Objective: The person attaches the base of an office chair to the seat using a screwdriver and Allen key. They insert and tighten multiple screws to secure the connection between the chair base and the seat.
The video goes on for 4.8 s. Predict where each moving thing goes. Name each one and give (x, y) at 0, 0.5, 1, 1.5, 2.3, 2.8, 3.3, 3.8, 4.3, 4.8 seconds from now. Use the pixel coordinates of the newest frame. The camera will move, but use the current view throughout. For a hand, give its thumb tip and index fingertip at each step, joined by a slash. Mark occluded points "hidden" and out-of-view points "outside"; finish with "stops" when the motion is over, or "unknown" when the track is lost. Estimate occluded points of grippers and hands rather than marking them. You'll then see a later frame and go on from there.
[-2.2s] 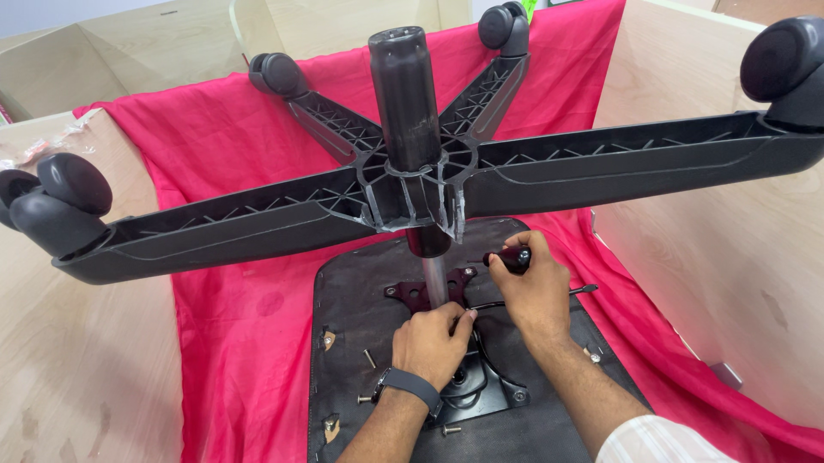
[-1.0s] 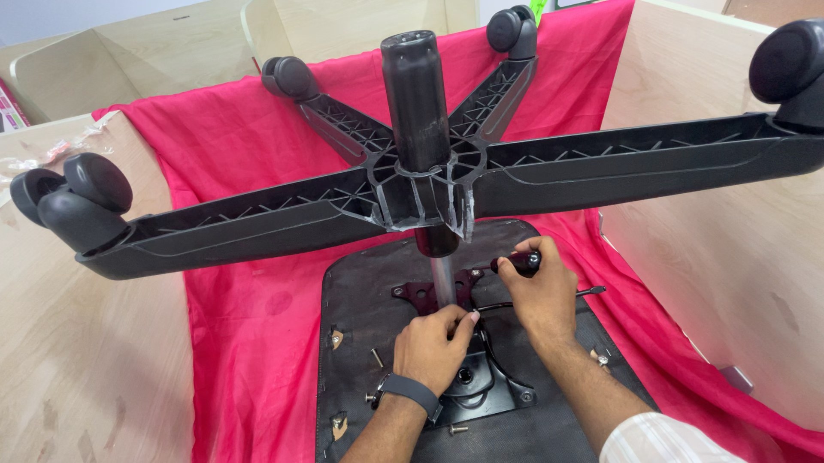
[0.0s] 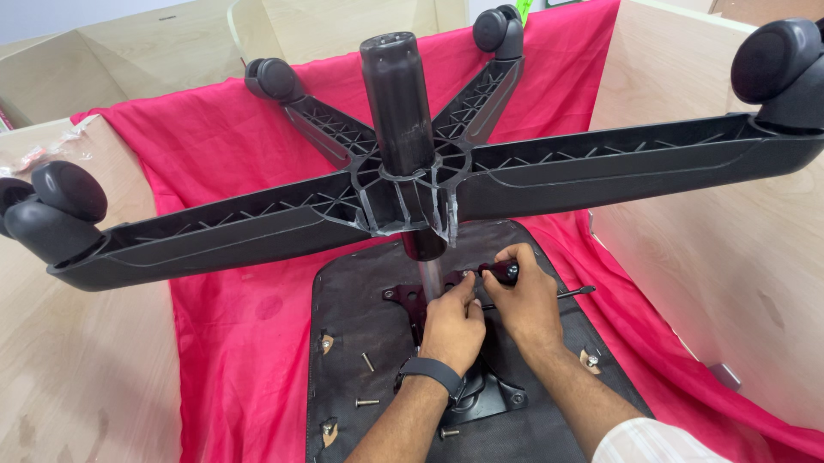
black-handled screwdriver: (497, 271) (493, 262) (485, 257) (482, 264) (481, 268) (480, 273) (479, 275) (488, 273) (477, 295) (468, 289)
left hand: (473, 305)/(469, 276) (476, 289)/(474, 239) (485, 268)/(481, 240) (503, 265)/(475, 256) (494, 277)/(471, 265) (489, 282)/(471, 261) (496, 277)/(479, 263) (490, 287)/(480, 248) (499, 290)/(462, 312) (493, 312)/(476, 350)
right hand: (486, 273)/(504, 261) (481, 271)/(505, 243) (483, 271)/(494, 242) (491, 278)/(487, 247) (492, 283)/(478, 249) (484, 282)/(475, 251) (482, 287)/(478, 255) (493, 288)/(484, 260) (487, 274)/(482, 287) (467, 272)/(462, 275)

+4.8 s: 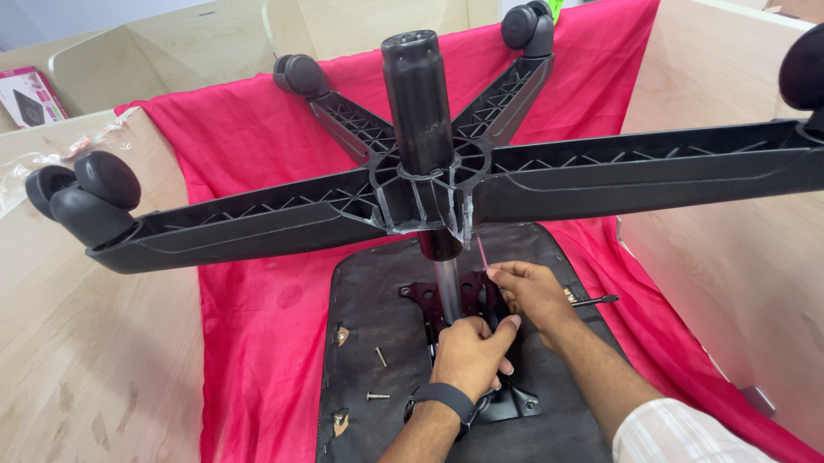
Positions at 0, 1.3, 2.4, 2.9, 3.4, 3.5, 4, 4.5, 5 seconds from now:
black-handled screwdriver: (492, 291) (346, 350) (344, 341) stops
silver screw: hidden hidden hidden hidden hidden hidden (478, 295) (504, 380) (456, 407)
left hand: (516, 317)/(496, 353) (284, 385)/(317, 376) (321, 370)/(290, 382) (385, 352)/(380, 324) (385, 369)/(382, 349) (383, 375)/(382, 352) (386, 399)/(381, 369) (426, 436)/(390, 386) (454, 456)/(413, 399)
right hand: (492, 274)/(486, 276) (477, 275)/(485, 277) (485, 269)/(483, 273) (482, 270)/(489, 263) (477, 274)/(480, 276) (479, 270)/(482, 275) (487, 299)/(485, 281) (513, 383)/(504, 369) (473, 434)/(458, 416)

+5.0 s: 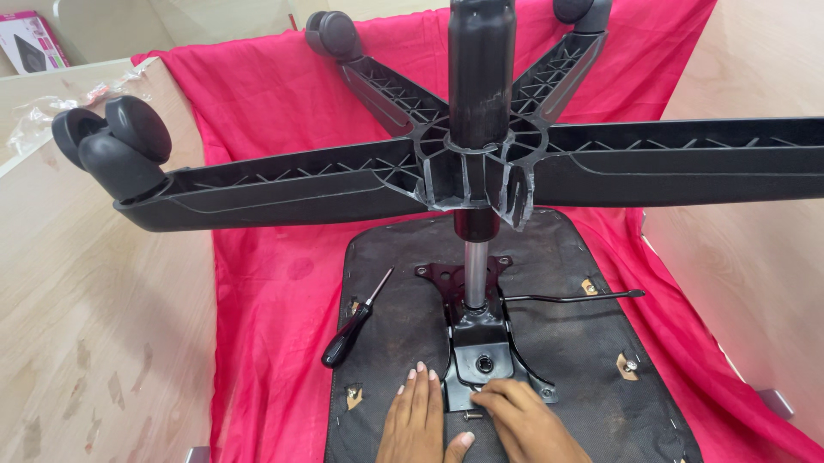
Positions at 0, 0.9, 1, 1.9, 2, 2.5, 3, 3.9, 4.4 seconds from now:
black-handled screwdriver: (358, 318) (358, 318) (358, 318) (358, 318) (358, 318) (358, 318) (358, 318) (370, 317) (378, 320)
silver screw: (475, 388) hidden hidden (492, 410) (492, 410) (492, 410) (492, 410) hidden hidden
left hand: (467, 436)/(428, 378) (442, 425)/(421, 378) (447, 425)/(435, 383) outside/(607, 449) outside/(627, 453) outside/(584, 411) (460, 391)/(422, 348) (377, 354)/(351, 320) (384, 336)/(384, 322)
right hand: (490, 416)/(476, 397) (476, 458)/(451, 430) (486, 458)/(460, 437) (576, 367)/(572, 345) (580, 358)/(575, 342) (587, 364)/(582, 330) (500, 424)/(492, 375) (481, 456)/(466, 438) (432, 412)/(421, 353)

